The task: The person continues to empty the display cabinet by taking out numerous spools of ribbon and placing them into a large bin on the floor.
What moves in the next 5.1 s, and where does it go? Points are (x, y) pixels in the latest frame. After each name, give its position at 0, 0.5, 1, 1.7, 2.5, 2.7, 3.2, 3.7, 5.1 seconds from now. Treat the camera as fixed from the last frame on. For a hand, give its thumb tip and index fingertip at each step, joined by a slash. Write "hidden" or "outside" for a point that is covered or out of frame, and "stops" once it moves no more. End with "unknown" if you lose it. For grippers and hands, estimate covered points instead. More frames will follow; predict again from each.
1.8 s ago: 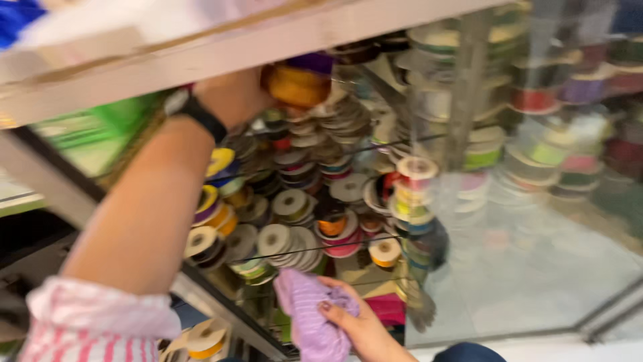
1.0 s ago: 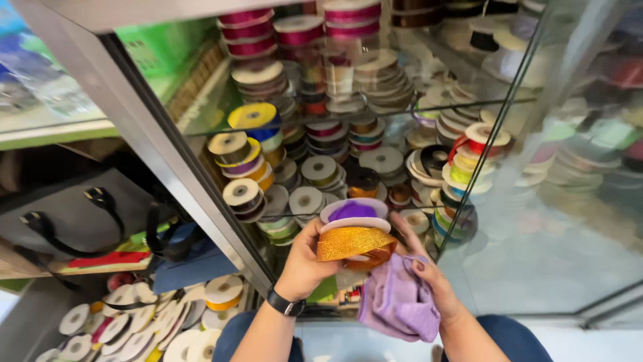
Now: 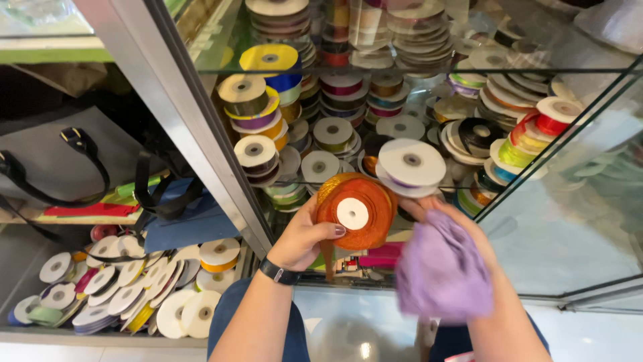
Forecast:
gold-orange glitter ribbon roll: (354, 211) (375, 226) (377, 248) (382, 235) (373, 232) (373, 229) (378, 225) (384, 223) (371, 233)
lilac cloth: (443, 269) (392, 305) (424, 305) (417, 295) (416, 292) (411, 293) (407, 294) (404, 298) (404, 302)
left hand: (350, 229)/(349, 189) (372, 249)/(364, 216) (377, 275)/(380, 215) (367, 235)/(365, 219) (370, 246)/(372, 216) (368, 243)/(365, 213) (371, 242)/(364, 206) (370, 239)/(359, 192) (374, 252)/(369, 199)
right hand: (414, 235)/(415, 213) (378, 249)/(388, 224) (393, 264)/(392, 239) (391, 254)/(397, 232) (384, 252)/(393, 212) (383, 248)/(391, 224) (386, 249)/(393, 226) (378, 253)/(393, 212) (382, 249)/(386, 227)

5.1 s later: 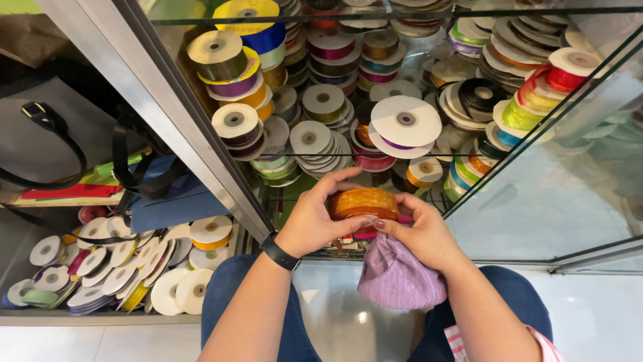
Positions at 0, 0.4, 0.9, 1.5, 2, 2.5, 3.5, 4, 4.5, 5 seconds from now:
gold-orange glitter ribbon roll: (364, 206) (369, 204) (378, 198) (365, 208) (373, 212) (376, 208) (371, 215) (364, 209) (367, 210) (371, 211)
left hand: (367, 225)/(361, 171) (366, 224)/(362, 170) (367, 219)/(363, 179) (365, 226)/(366, 172) (364, 213)/(365, 200) (356, 200)/(355, 197) (355, 199)/(354, 193) (365, 220)/(364, 186) (368, 222)/(370, 187) (367, 221)/(364, 173)
right hand: (376, 222)/(379, 199) (375, 222)/(381, 194) (386, 214)/(391, 191) (374, 224)/(379, 191) (374, 223)/(379, 200) (382, 216)/(387, 193) (382, 224)/(384, 208) (380, 225)/(381, 191) (379, 225)/(384, 188) (387, 215)/(384, 201)

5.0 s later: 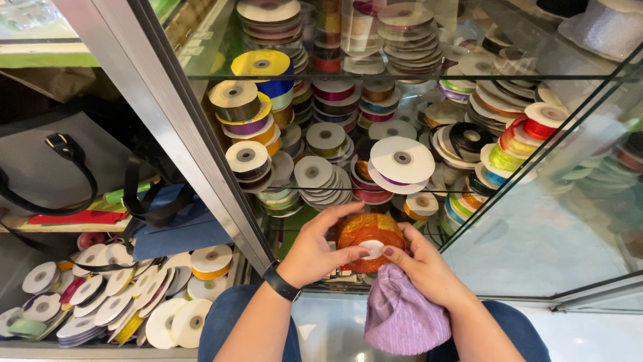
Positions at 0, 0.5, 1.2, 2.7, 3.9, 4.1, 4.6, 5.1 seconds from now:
gold-orange glitter ribbon roll: (370, 242) (369, 273) (389, 313) (397, 259) (361, 245) (363, 249) (368, 250) (372, 249)
lilac cloth: (405, 314) (425, 316) (451, 331) (439, 333) (420, 319) (413, 314) stops
left hand: (366, 252)/(363, 206) (354, 315)/(378, 240) outside/(406, 331) (392, 307)/(413, 276) (358, 267)/(350, 226) (362, 268)/(352, 231) (366, 272)/(360, 231) (361, 261)/(356, 247)
right hand: (385, 247)/(382, 233) (383, 263)/(376, 257) (398, 287)/(376, 281) (407, 256)/(389, 225) (372, 286)/(380, 229) (374, 275)/(381, 222) (379, 267)/(385, 242) (380, 264)/(386, 240)

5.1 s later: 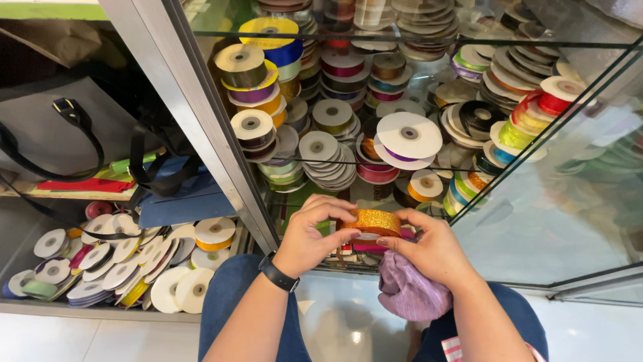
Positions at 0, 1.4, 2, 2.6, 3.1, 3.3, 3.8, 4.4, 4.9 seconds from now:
lilac cloth: (412, 288) (404, 295) (402, 293) (404, 293) (402, 294) (404, 294) (403, 293) (403, 290) (398, 290)
left hand: (359, 233)/(355, 220) (362, 249)/(361, 197) (366, 250)/(362, 198) (367, 250)/(365, 201) (367, 243)/(365, 205) (369, 246)/(369, 212) (367, 242)/(363, 201) (363, 234)/(361, 208) (362, 236)/(346, 208)
right hand: (378, 240)/(386, 217) (370, 253)/(375, 220) (371, 248)/(376, 220) (370, 248)/(376, 221) (369, 255)/(376, 214) (369, 255)/(375, 226) (370, 247)/(378, 208) (375, 241)/(383, 216) (376, 237)/(387, 208)

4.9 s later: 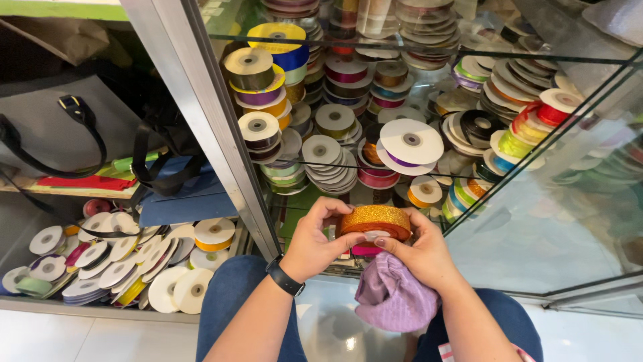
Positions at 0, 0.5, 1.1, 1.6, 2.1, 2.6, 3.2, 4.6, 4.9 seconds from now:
left hand: (362, 238)/(347, 211) (367, 248)/(355, 204) (361, 236)/(354, 212) (359, 230)/(350, 214) (359, 228)/(349, 215) (358, 228)/(348, 215) (358, 228)/(349, 215) (355, 223)/(348, 214) (349, 221)/(348, 216)
right hand: (376, 241)/(387, 212) (372, 244)/(378, 218) (376, 233)/(383, 211) (382, 229)/(391, 207) stops

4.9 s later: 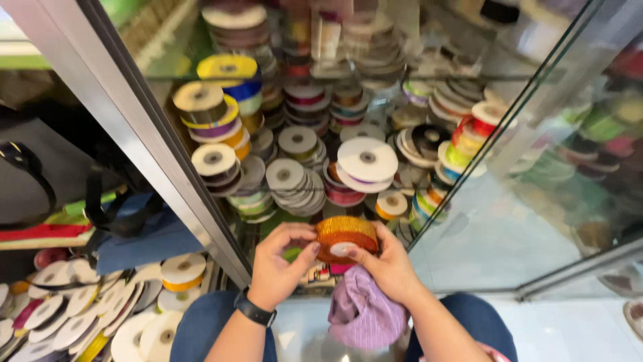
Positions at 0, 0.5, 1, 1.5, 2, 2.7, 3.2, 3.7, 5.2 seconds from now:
gold-orange glitter ribbon roll: (346, 239) (346, 238) (347, 239) (347, 239) (347, 240) (347, 239) (348, 239) (349, 235) outside
lilac cloth: (367, 309) (366, 306) (368, 308) (369, 308) (368, 307) (367, 307) (368, 307) (364, 308) (389, 299)
left hand: (316, 244)/(315, 239) (316, 242)/(314, 235) (318, 243)/(315, 237) (316, 242)/(315, 236) (315, 242)/(315, 236) (315, 242)/(315, 236) (321, 247)/(315, 237) (330, 253)/(323, 217) (395, 3)/outside
right hand: (349, 248)/(355, 229) (347, 249)/(354, 227) (347, 250)/(353, 227) (348, 249)/(355, 226) (347, 249)/(354, 226) (347, 249)/(354, 227) (347, 248)/(355, 226) (357, 245)/(361, 217) (374, 244)/(373, 223)

